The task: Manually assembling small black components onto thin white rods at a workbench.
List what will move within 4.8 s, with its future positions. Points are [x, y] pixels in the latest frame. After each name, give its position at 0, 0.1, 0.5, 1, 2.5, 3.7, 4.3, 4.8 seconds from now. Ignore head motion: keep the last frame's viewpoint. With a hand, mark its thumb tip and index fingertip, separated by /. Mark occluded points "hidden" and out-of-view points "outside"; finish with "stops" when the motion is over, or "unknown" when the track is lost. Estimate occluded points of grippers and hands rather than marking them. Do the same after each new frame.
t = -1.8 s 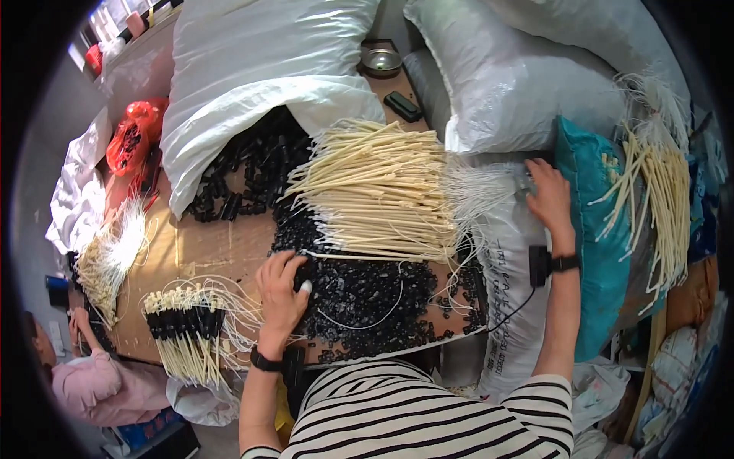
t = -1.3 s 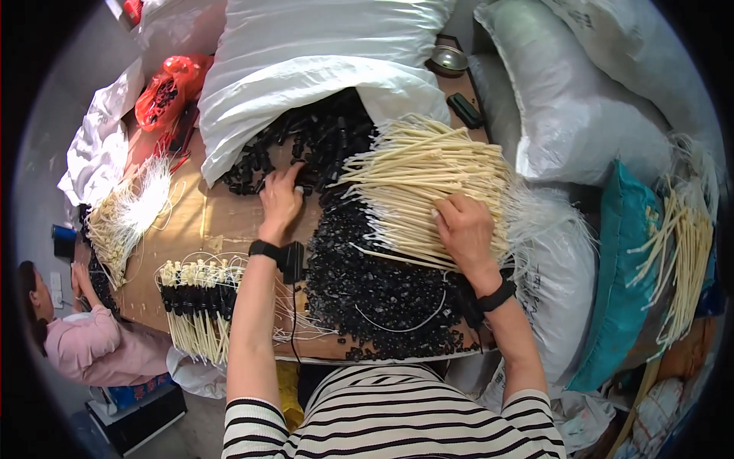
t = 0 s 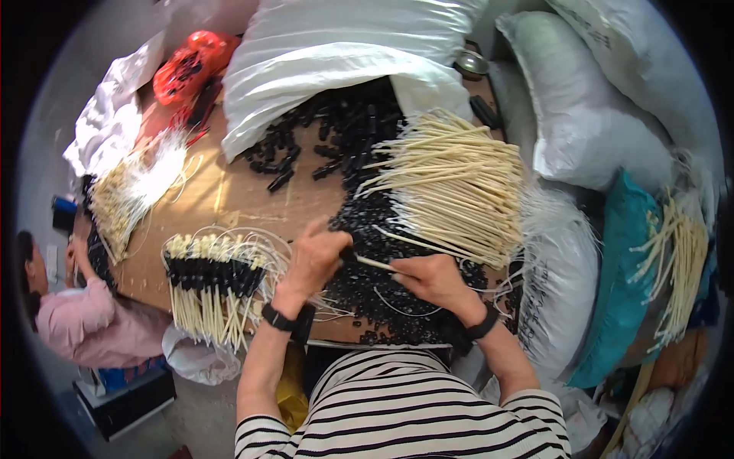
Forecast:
thin cream rod with string: [378, 265] [373, 260] [351, 241] [358, 244] hidden hidden [391, 272] [297, 303]
black tubular connector: [345, 251] [379, 277] [336, 258] [346, 261] hidden hidden [367, 282] hidden
left hand: [343, 254]/[355, 242] [361, 270]/[371, 256] [347, 267]/[350, 259] [359, 272]/[360, 261] [349, 292]/[352, 286] [357, 271]/[357, 262] [365, 283]/[372, 263] [352, 281]/[356, 267]
right hand: [394, 274]/[392, 264] [381, 267]/[386, 261] [359, 286]/[362, 274] [379, 278]/[377, 264] [367, 289]/[361, 283] [369, 272]/[369, 268] [397, 268]/[385, 259] [373, 278]/[370, 270]

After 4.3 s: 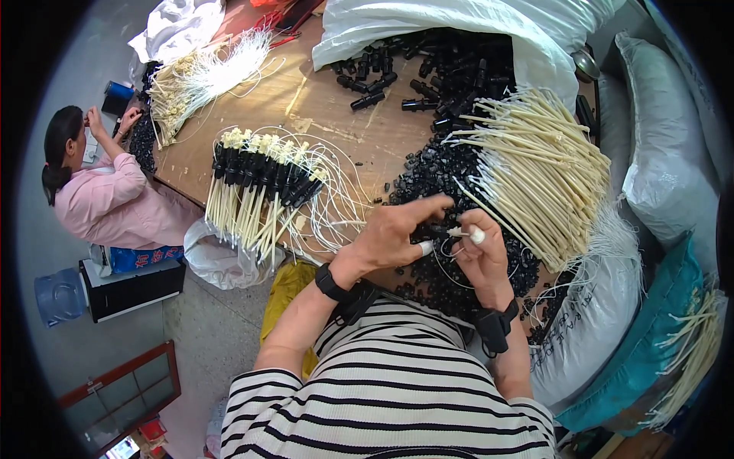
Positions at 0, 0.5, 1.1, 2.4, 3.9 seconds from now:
thin cream rod with string: [455, 232] [344, 231] hidden hidden hidden
black tubular connector: [427, 233] hidden hidden [307, 195] [307, 195]
thin cream rod with string: [493, 216] [493, 216] [493, 216] [437, 224] [342, 229]
black tubular connector: hidden hidden hidden [405, 211] [417, 232]
left hand: [423, 234]/[438, 215] [409, 227]/[419, 214] [333, 171]/[336, 138] [403, 212]/[419, 201] [398, 236]/[418, 220]
right hand: [464, 230]/[454, 216] [432, 231]/[432, 222] [409, 254]/[409, 231] [462, 252]/[456, 232] [431, 238]/[431, 230]

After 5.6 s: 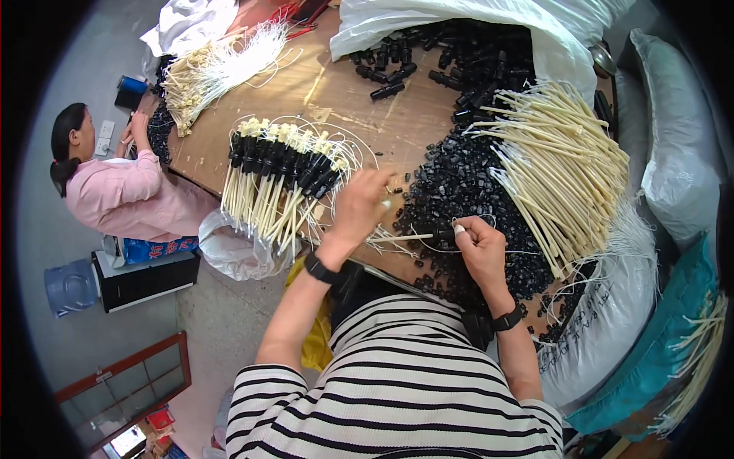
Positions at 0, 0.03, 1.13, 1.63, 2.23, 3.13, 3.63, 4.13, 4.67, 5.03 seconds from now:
thin cream rod with string: [411, 238] [411, 237] hidden hidden [351, 234] hidden hidden hidden hidden hidden
thin cream rod with string: hidden hidden hidden hidden hidden [527, 230] [522, 218] [452, 226] [411, 184] [442, 203]
black tubular connector: hidden hidden hidden hidden hidden hidden [423, 172] [423, 210] [387, 194] [421, 215]
left hand: [380, 197]/[391, 177] [388, 194]/[402, 175] [437, 229]/[442, 223] [442, 238]/[459, 215] [424, 232]/[432, 219] [394, 109]/[397, 100] [415, 183]/[434, 166] [402, 214]/[427, 201] [397, 204]/[401, 195] [422, 229]/[429, 213]
right hand: [458, 229]/[456, 226] [457, 228]/[455, 227] [453, 234]/[453, 228] [472, 238]/[465, 221] [445, 237]/[447, 222] [622, 292]/[623, 283] [545, 248]/[549, 245] [483, 250]/[476, 232] [495, 251]/[494, 254] [446, 243]/[446, 233]

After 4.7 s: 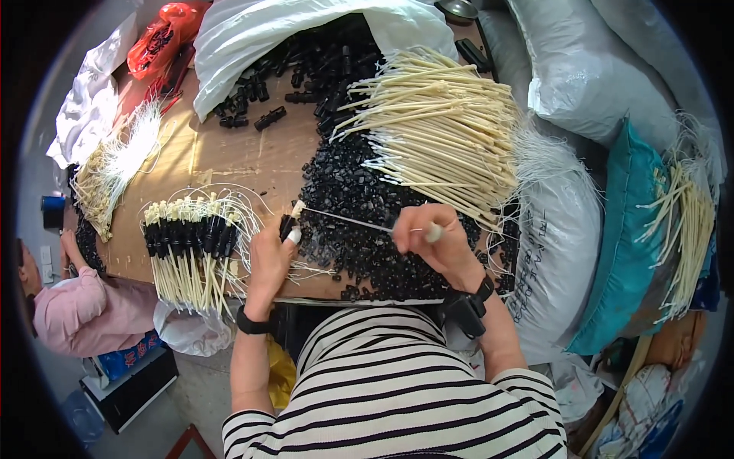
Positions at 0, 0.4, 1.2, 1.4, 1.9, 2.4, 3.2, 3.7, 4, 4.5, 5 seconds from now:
thin cream rod with string: [297, 211] [337, 215] [269, 273] [265, 272] [327, 258] [343, 249] [374, 232] [284, 276] hidden hidden hidden
black tubular connector: [287, 227] [324, 234] [340, 240] [344, 241] [354, 245] [355, 245] [355, 245] [267, 234] [220, 228] hidden hidden
black tubular connector: [270, 118] [270, 118] [270, 118] [270, 118] [270, 118] [270, 118] [270, 118] [270, 118] [270, 118] [272, 117] [283, 168]
left hand: [299, 233]/[299, 223] [331, 246]/[332, 229] [331, 255]/[342, 229] [329, 251]/[328, 248] [299, 207]/[300, 192] [354, 235]/[362, 227] [353, 259]/[362, 230] [343, 247]/[345, 238] [222, 236]/[213, 225] [280, 131]/[287, 117] [282, 174]/[290, 158]
right hand: [392, 241]/[395, 244] [355, 251]/[350, 242] [351, 251]/[344, 242] [349, 246]/[343, 237] [364, 232]/[363, 231] [359, 229]/[357, 229] [379, 223]/[371, 217] [362, 241]/[356, 226] [361, 209]/[361, 173] [451, 204]/[452, 196] [401, 200]/[394, 185]

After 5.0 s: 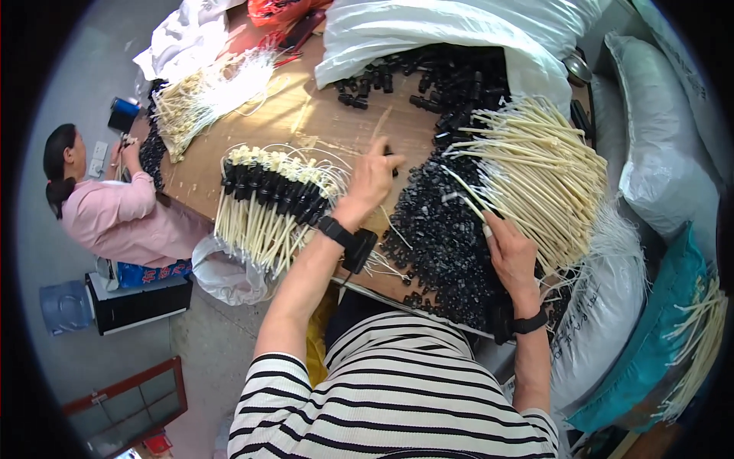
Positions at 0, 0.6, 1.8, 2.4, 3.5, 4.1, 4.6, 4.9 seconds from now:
thin cream rod with string: [476, 211] [453, 223] [478, 242] [451, 207] [476, 251] [412, 256] [411, 254] [426, 252]
black tubular connector: [391, 161] [428, 214] [444, 247] [421, 229] hidden [435, 253] [437, 252] hidden
left hand: [385, 165]/[398, 154] [423, 224]/[436, 203] [446, 257]/[458, 235] [423, 241]/[429, 227] [415, 245]/[425, 236] [366, 198]/[372, 175] [402, 213]/[412, 201] [431, 234]/[434, 225]
right hand: [489, 231]/[488, 215] [464, 242]/[462, 228] [505, 236]/[540, 199] [441, 255]/[442, 245] [434, 250]/[434, 241] [448, 247]/[446, 246] [449, 245]/[446, 246] [442, 239]/[436, 238]

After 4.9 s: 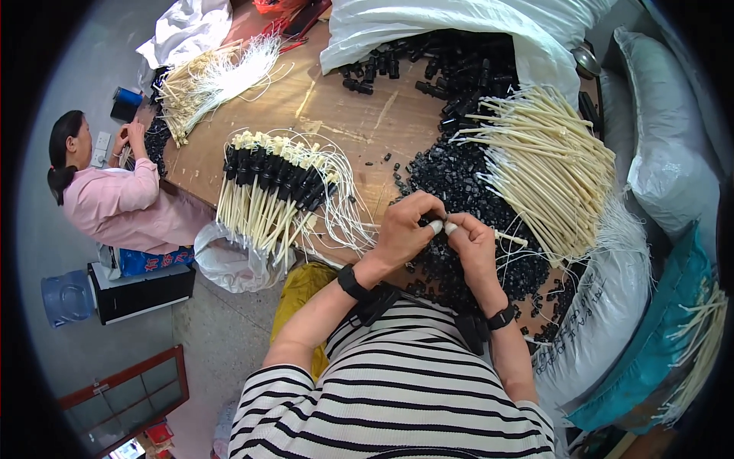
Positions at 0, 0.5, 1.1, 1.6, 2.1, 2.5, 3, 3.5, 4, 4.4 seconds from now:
thin cream rod with string: [430, 239] [458, 235] [494, 230] [492, 229] hidden hidden hidden hidden hidden hidden
black tubular connector: hidden hidden hidden hidden [426, 230] [423, 239] [295, 172] hidden hidden hidden
thin cream rod with string: [487, 231] [487, 231] [487, 231] [487, 231] [487, 231] [487, 231] [487, 231] [450, 221] [478, 174] [457, 200]
black tubular connector: hidden hidden hidden hidden hidden hidden hidden [434, 84] [408, 124] [420, 179]
left hand: [436, 221]/[439, 211] [429, 221]/[428, 214] [428, 224]/[424, 219] [421, 225]/[419, 220] [421, 240]/[435, 220] [414, 238]/[432, 221] [290, 182]/[285, 161] [436, 103]/[441, 87] [401, 132]/[415, 117] [412, 189]/[434, 167]
right hand: [446, 226]/[441, 225] [443, 230]/[443, 230] [448, 240]/[447, 236] [442, 246]/[443, 237] [455, 247]/[437, 227] [437, 251]/[430, 231] [439, 205]/[439, 182] [479, 237]/[481, 225] [494, 217]/[495, 210] [484, 233]/[481, 214]

